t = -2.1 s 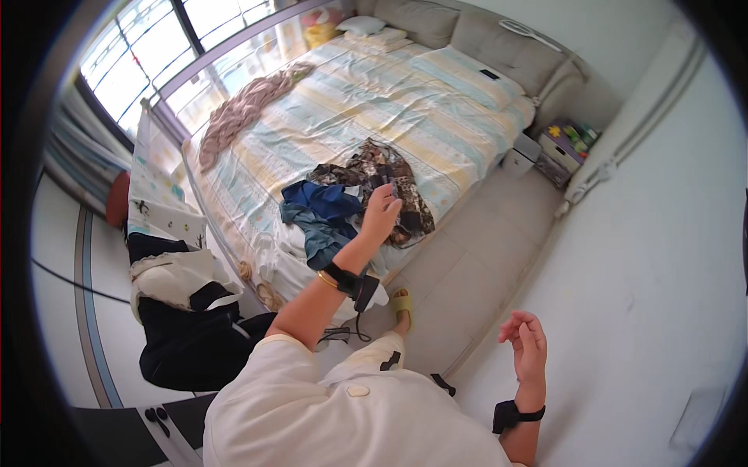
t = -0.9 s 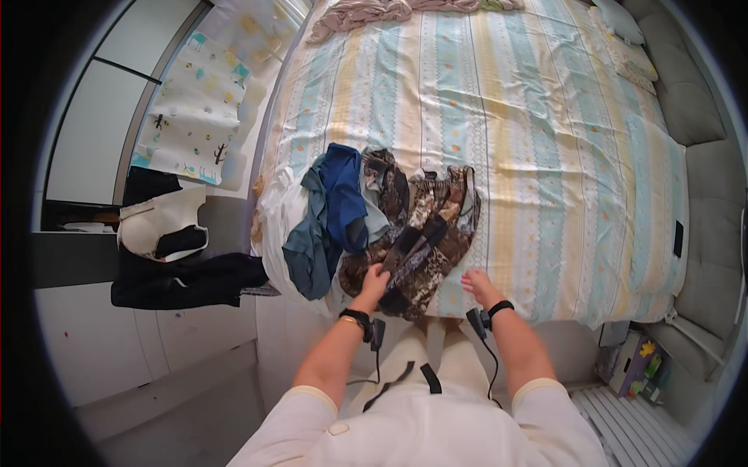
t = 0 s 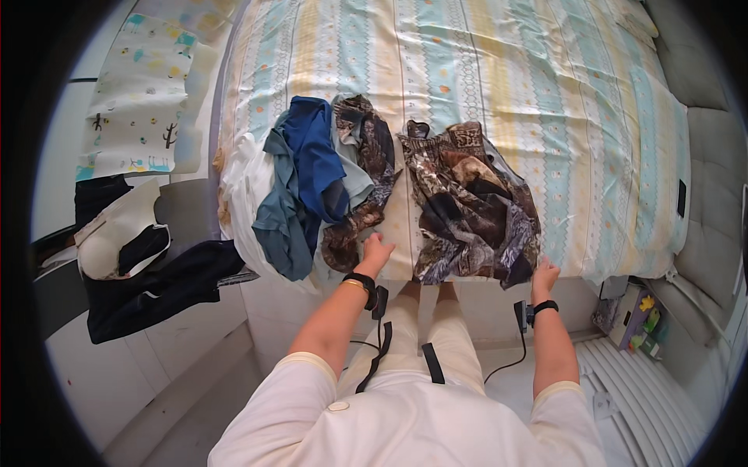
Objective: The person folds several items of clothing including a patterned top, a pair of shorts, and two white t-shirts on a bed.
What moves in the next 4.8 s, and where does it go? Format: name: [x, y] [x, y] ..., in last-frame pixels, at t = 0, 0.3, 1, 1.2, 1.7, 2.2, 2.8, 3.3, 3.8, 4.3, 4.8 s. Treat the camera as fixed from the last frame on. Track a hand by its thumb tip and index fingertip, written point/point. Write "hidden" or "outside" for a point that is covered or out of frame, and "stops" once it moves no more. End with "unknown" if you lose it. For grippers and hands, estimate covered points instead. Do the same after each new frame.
brown patterned sleeveless top: [470, 208] [464, 206] [436, 238] [458, 228] [592, 159] [596, 171] [489, 172] [521, 145] [589, 90] [507, 175] [489, 200]
left hand: [393, 244]/[379, 234] [432, 263]/[423, 259] [354, 278]/[352, 260] [345, 239]/[353, 217] [488, 200]/[452, 77] [603, 124]/[615, 87] unknown
right hand: [546, 256]/[550, 265] [495, 266]/[516, 259] [560, 297]/[562, 285] [619, 270]/[621, 263] [720, 126]/[699, 82] [597, 202]/[588, 165] [539, 206]/[545, 180] [656, 144]/[656, 150] [710, 183]/[718, 163] [614, 254]/[610, 243] [570, 277]/[571, 278]

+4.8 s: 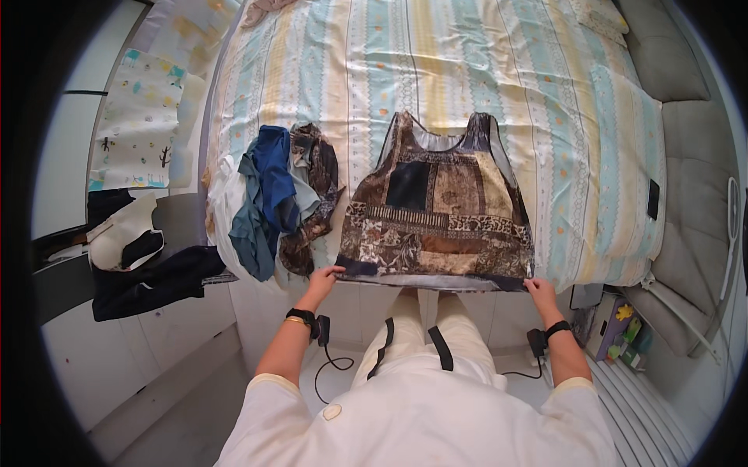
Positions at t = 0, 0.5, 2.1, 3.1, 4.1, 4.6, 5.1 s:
brown patterned sleeveless top: [437, 210] [434, 210] [499, 242] [494, 183] [468, 185] stops
brown patterned shorts: [317, 193] [317, 193] [317, 193] [317, 193] [320, 175] [328, 163] [324, 230]
left hand: [332, 278]/[343, 271] [338, 249]/[350, 247] [416, 227]/[446, 208] [400, 215]/[415, 207] [342, 198]/[333, 193] [349, 187]/[355, 188] [349, 252]/[345, 230]
right hand: [524, 286]/[526, 287] [513, 271]/[507, 265] [590, 290]/[608, 246] [562, 261]/[562, 252] [498, 202]/[490, 203] [431, 211]/[425, 210] [364, 233]/[354, 202]

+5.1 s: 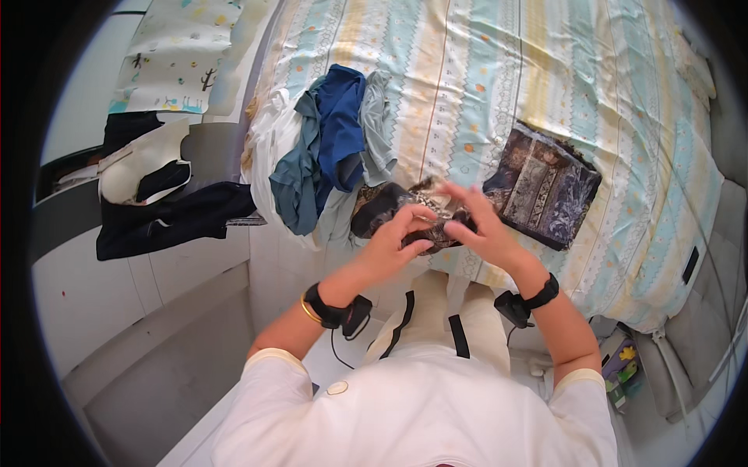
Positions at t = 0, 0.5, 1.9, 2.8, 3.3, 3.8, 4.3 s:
brown patterned shorts: [411, 214] [471, 262] [621, 257] [651, 178] [581, 210] [552, 181] [556, 181]
left hand: [430, 243]/[432, 217] [383, 195]/[369, 162] [549, 155]/[560, 110] [606, 99]/[614, 81] [502, 238]/[512, 230] [498, 173]/[479, 145] [511, 175]/[501, 163]
right hand: [450, 226]/[450, 189] [563, 159]/[558, 139] [611, 211]/[630, 193] [664, 159]/[665, 139] [565, 268]/[566, 254] [572, 202]/[585, 195] [568, 206]/[575, 208]

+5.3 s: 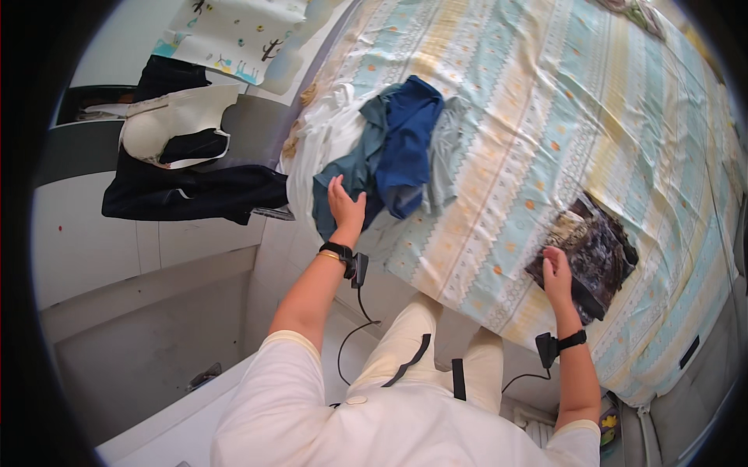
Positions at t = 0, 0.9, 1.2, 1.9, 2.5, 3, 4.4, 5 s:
teal shorts: [348, 169] [341, 201] [391, 224] [565, 349] [628, 282] [618, 299] [602, 277] [575, 285]
left hand: [361, 192]/[341, 177] [324, 209]/[342, 205] [345, 213]/[345, 187] [561, 323]/[554, 298] [659, 271]/[670, 225] [632, 283]/[647, 267] [513, 245]/[517, 237] [541, 253]/[559, 273]
right hand: [546, 260]/[548, 249] [359, 197]/[352, 194] [419, 271]/[411, 266] [612, 362]/[627, 347] [640, 317]/[665, 279] [663, 326]/[670, 299] [692, 339]/[686, 313] [641, 307]/[645, 281]

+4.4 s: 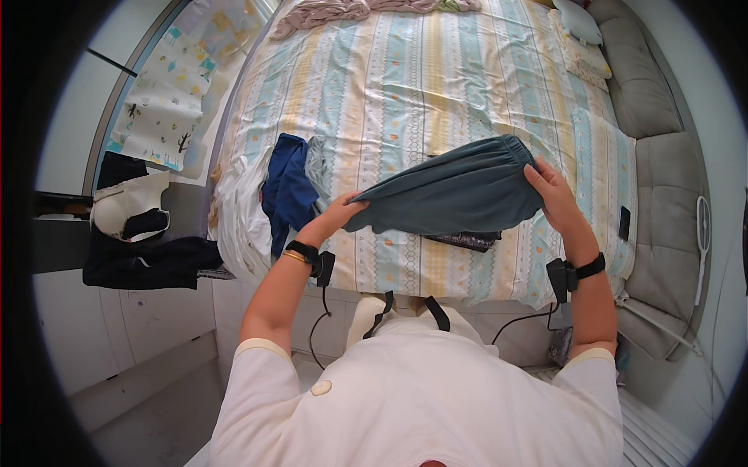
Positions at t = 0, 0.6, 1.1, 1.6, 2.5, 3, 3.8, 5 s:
teal shorts: [450, 193] [442, 215] [424, 240] [447, 223] [463, 199] stops
light gray t-shirt: [317, 169] [317, 169] [317, 169] [317, 169] [317, 169] [292, 197] [303, 203] [278, 206]
dark blue garment: [288, 187] [288, 187] [288, 187] [288, 187] [288, 187] [272, 178] [254, 191] [254, 191]
left hand: [369, 204]/[374, 201] [385, 196]/[411, 207] [431, 220]/[442, 239] [434, 215]/[433, 200] [325, 209]/[314, 203] [272, 218]/[256, 206] [314, 208]/[329, 212] [198, 193]/[193, 189]
right hand: [530, 167]/[515, 160] [488, 190]/[485, 174] [430, 250]/[435, 216] [466, 217]/[464, 205] [415, 213]/[415, 203] [305, 192]/[320, 184] [337, 245]/[344, 216] [492, 144]/[488, 133]

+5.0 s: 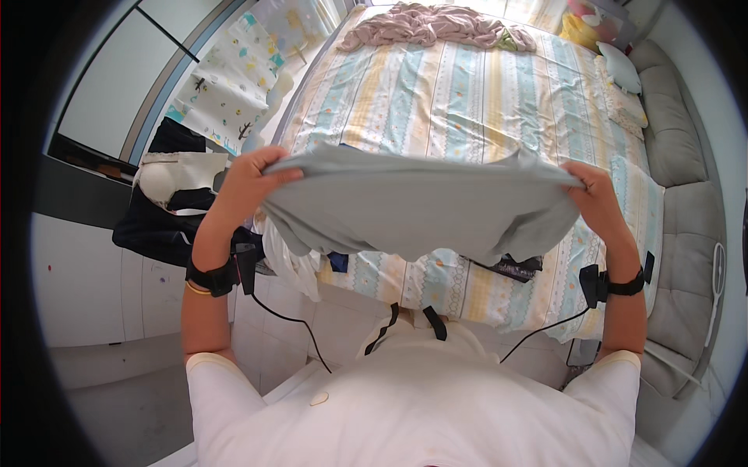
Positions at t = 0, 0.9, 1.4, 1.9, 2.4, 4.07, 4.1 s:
light gray t-shirt: [421, 204] [378, 207] [424, 204] [466, 206] [412, 210] [416, 194] [416, 195]
left hand: [298, 177]/[291, 173] [372, 251]/[377, 165] [395, 201]/[391, 169] [397, 179]/[402, 174] [336, 175]/[336, 169] [423, 173]/[424, 164] [422, 175]/[421, 162]
right hand: [565, 185]/[562, 176] [392, 138]/[390, 130] [458, 111]/[440, 115] [555, 153]/[539, 145] [542, 251]/[539, 249] [437, 155]/[431, 144] [438, 155]/[430, 143]

